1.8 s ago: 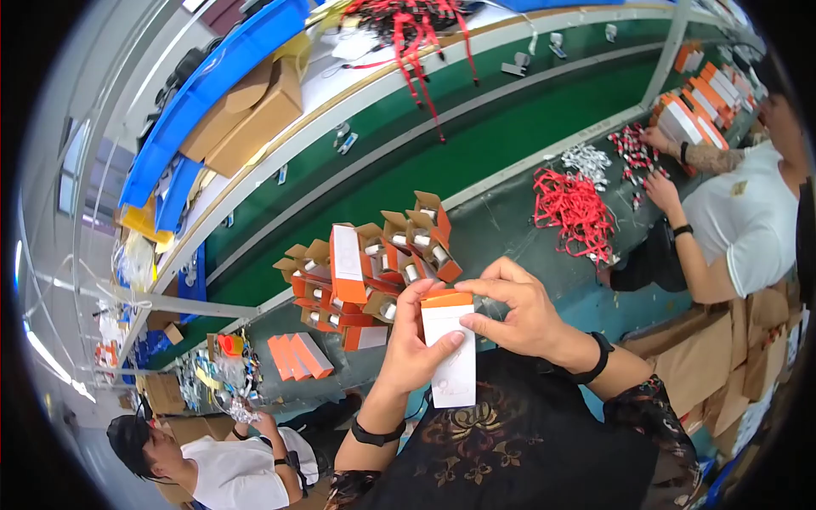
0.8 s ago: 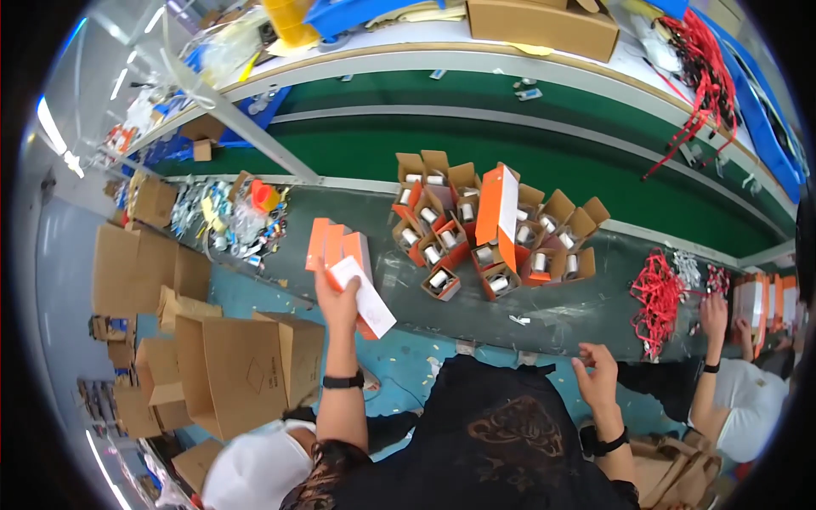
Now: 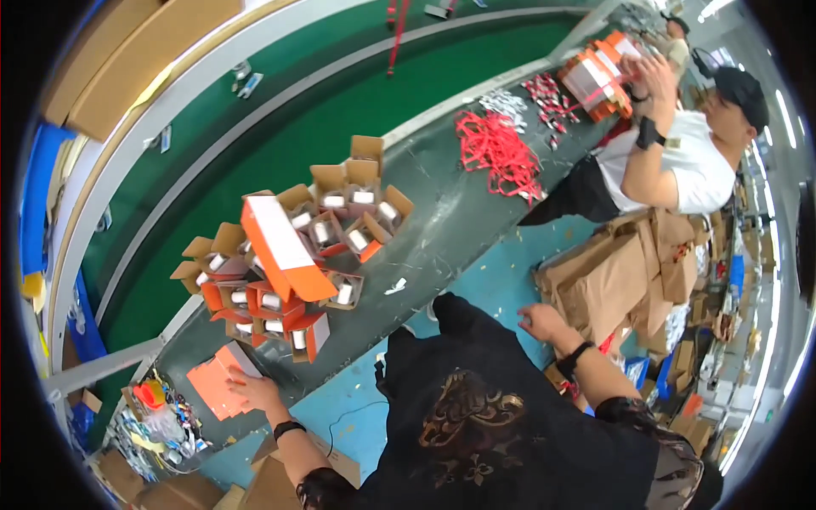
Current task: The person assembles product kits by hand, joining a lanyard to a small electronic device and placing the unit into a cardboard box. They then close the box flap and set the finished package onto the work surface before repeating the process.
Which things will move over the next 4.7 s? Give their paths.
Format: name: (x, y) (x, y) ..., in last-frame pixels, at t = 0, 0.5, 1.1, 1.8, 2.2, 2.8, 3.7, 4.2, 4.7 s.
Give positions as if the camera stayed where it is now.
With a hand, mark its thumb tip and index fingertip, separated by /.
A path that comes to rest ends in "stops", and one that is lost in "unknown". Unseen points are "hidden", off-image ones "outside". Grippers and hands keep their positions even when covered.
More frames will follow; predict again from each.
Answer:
orange and white product box: (240, 367) (259, 389) stops
small coiled white cable: (396, 287) (396, 287) (396, 287) (396, 287) (396, 287) (392, 291) (469, 119) (540, 99) (615, 115)
red lanyard: hidden hidden hidden hidden hidden hidden (455, 132) (508, 109) (573, 167)
left hand: (255, 386)/(225, 377) (465, 317)/(448, 255) (416, 324)/(416, 296) (351, 375)/(348, 370) (356, 390)/(354, 385) (357, 407)/(353, 404) (417, 326)/(400, 318) (468, 195)/(456, 167) (550, 139)/(553, 146)
right hand: (519, 326)/(518, 315) (492, 159)/(490, 161) (509, 185)/(502, 184) (505, 291)/(505, 266) unknown

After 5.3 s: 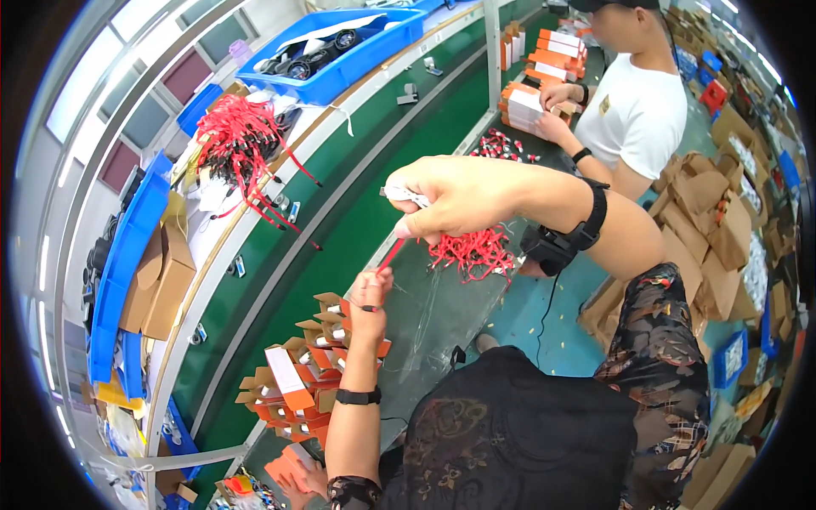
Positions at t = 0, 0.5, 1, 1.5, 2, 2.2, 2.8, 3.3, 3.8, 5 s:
small coiled white cable: (405, 195) (354, 166) (465, 209) (406, 294) (383, 309) (380, 286) (379, 297) (377, 284) (435, 349) (421, 331)
red lanyard: (389, 256) (418, 261) (415, 284) (411, 336) (413, 335) (414, 321) (398, 302) (385, 287) (435, 345) (438, 328)
left hand: (377, 276)/(383, 280) (430, 271)/(446, 266) (373, 313)/(382, 319) (404, 319)/(396, 323) (379, 310)/(395, 303) (390, 311)/(411, 296) (388, 311)/(398, 318) (384, 286)/(391, 287) (426, 344)/(426, 343) (314, 391)/(279, 379)
right hand: (401, 235)/(426, 215) (350, 212)/(378, 190) (454, 232)/(467, 227) (418, 311)/(411, 301) (397, 317)/(397, 306) (396, 295)/(394, 284) (396, 303)/(397, 296) (393, 284)/(390, 286) (443, 345)/(444, 344) (436, 334)/(430, 325)

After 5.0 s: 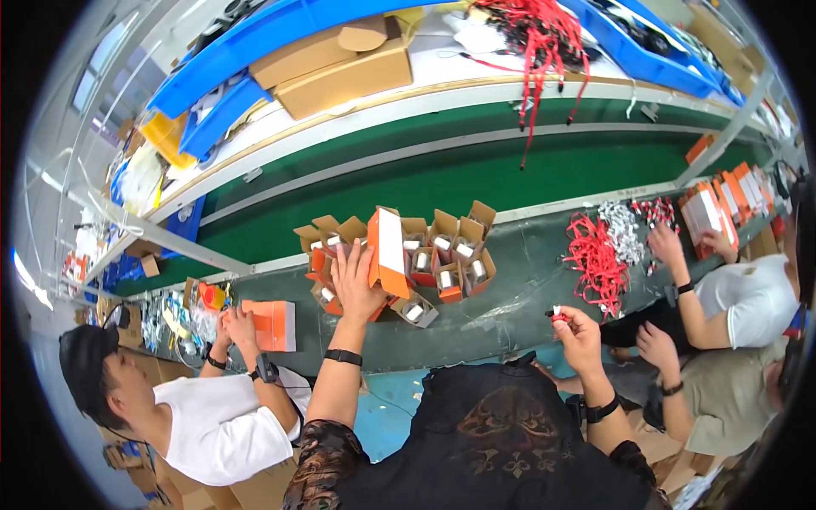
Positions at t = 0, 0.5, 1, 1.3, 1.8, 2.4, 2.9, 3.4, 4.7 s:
orange and white product box: (386, 251) (412, 253) (487, 297) (516, 286) (521, 332) (501, 332) (552, 332) (595, 308) (500, 328)
small coiled white cable: (558, 314) (521, 310) hidden hidden hidden hidden hidden hidden hidden
red lanyard: (560, 320) (530, 319) hidden hidden hidden hidden hidden hidden hidden
left hand: (389, 280)/(370, 246) (420, 263)/(387, 228) (484, 312)/(464, 279) (486, 294)/(471, 281) (514, 323)/(501, 281) (486, 266)/(496, 264) (547, 285)/(550, 289) (596, 256)/(595, 264) (519, 298)/(516, 273)
right hand: (555, 323)/(554, 312) (528, 321)/(527, 303) (475, 302)/(481, 288) (517, 321)/(538, 294) (519, 296)/(511, 285) (497, 278)/(497, 275) (576, 206)/(574, 202) (562, 212)/(559, 206) (526, 287)/(518, 279)

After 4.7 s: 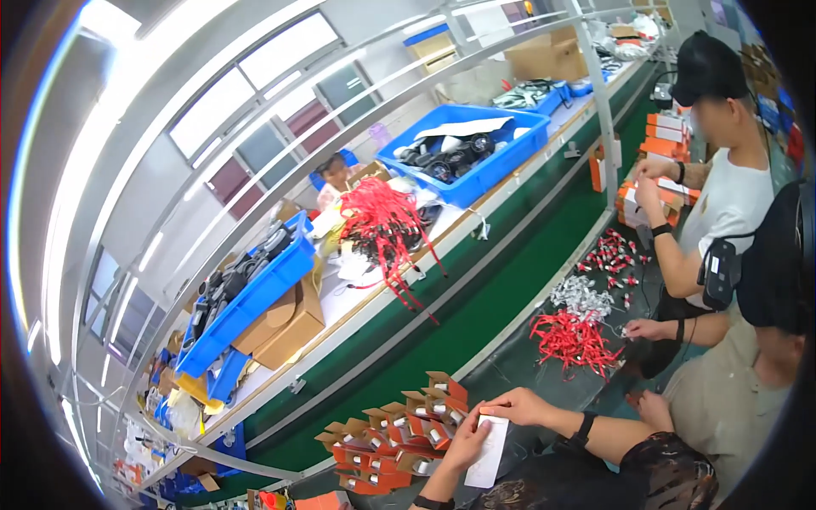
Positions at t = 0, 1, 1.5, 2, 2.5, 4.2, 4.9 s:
orange and white product box: (487, 449) (459, 463) outside outside outside stops
red lanyard: hidden hidden hidden hidden (584, 333) (464, 433) (476, 445)
left hand: (490, 421)/(484, 402) (490, 463)/(455, 438) outside outside outside (460, 413)/(451, 410) (413, 441)/(442, 407)
right hand: (487, 412)/(484, 407) (479, 426)/(468, 420) (522, 451)/(518, 446) (574, 432)/(576, 432) (585, 329)/(593, 332) (467, 451)/(462, 446) (441, 443)/(449, 438)

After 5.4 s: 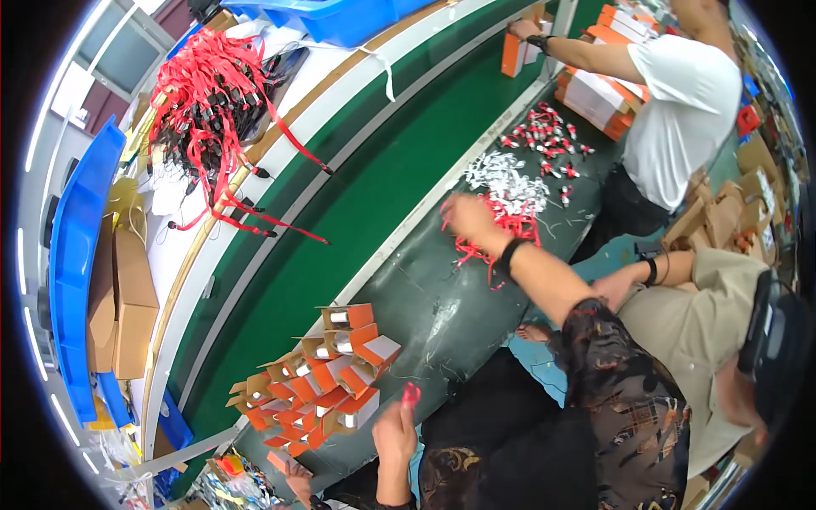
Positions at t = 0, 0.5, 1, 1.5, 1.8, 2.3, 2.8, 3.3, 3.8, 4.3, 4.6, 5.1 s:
orange and white product box: (286, 442) (286, 442) (286, 442) (286, 442) (286, 442) (286, 442) (286, 442) (286, 442) (286, 442) (286, 442) (306, 453) (331, 489)
red lanyard: (411, 395) (407, 438) (385, 422) (381, 467) (363, 476) (375, 474) (388, 472) (381, 473) (376, 473) (373, 466) (335, 496) (339, 499)
small coiled white cable: hidden hidden (421, 301) (384, 424) (365, 482) (369, 468) (389, 478) (360, 457) (359, 468) (362, 463) (326, 498) hidden
left hand: (405, 404)/(407, 412) (398, 442)/(408, 444) (381, 435)/(383, 431) (376, 470)/(372, 467) (352, 464)/(359, 463) (391, 463)/(399, 456) (376, 475)/(378, 474) (370, 456)/(375, 453) (353, 470)/(376, 458) (317, 433)/(290, 438) (318, 446)/(295, 453) (345, 483)/(319, 495)
right hand: (445, 223)/(449, 218) (481, 175)/(482, 176) (440, 293)/(427, 293) (379, 479)/(377, 470) (366, 490)/(370, 482) (381, 484)/(379, 486) (386, 471)/(390, 469) (378, 470)/(368, 466) (378, 476)/(368, 471) (375, 469)/(371, 466) (339, 499)/(335, 497) (349, 497)/(339, 496)

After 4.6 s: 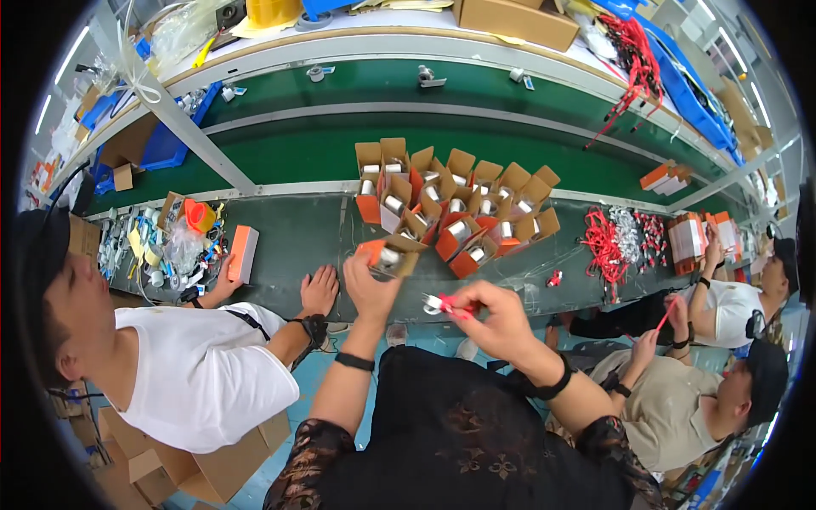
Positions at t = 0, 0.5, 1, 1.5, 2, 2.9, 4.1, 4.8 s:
orange and white product box: (388, 259) (442, 299) (471, 305) (488, 322) (486, 313) (487, 305) (310, 229) (290, 241)
left hand: (400, 264)/(371, 249) (438, 310)/(416, 299) (490, 316)/(437, 285) (492, 329)/(476, 304) (488, 317)/(475, 288) (490, 312)/(473, 279) (295, 210)/(296, 205) (254, 233)/(245, 232)
right hand: (454, 313)/(457, 307) (449, 324)/(440, 315) (477, 342)/(499, 306) (490, 336)/(504, 330) (487, 318)/(494, 291) (492, 309)/(492, 283) (517, 369)/(523, 358) (545, 296)/(551, 297)

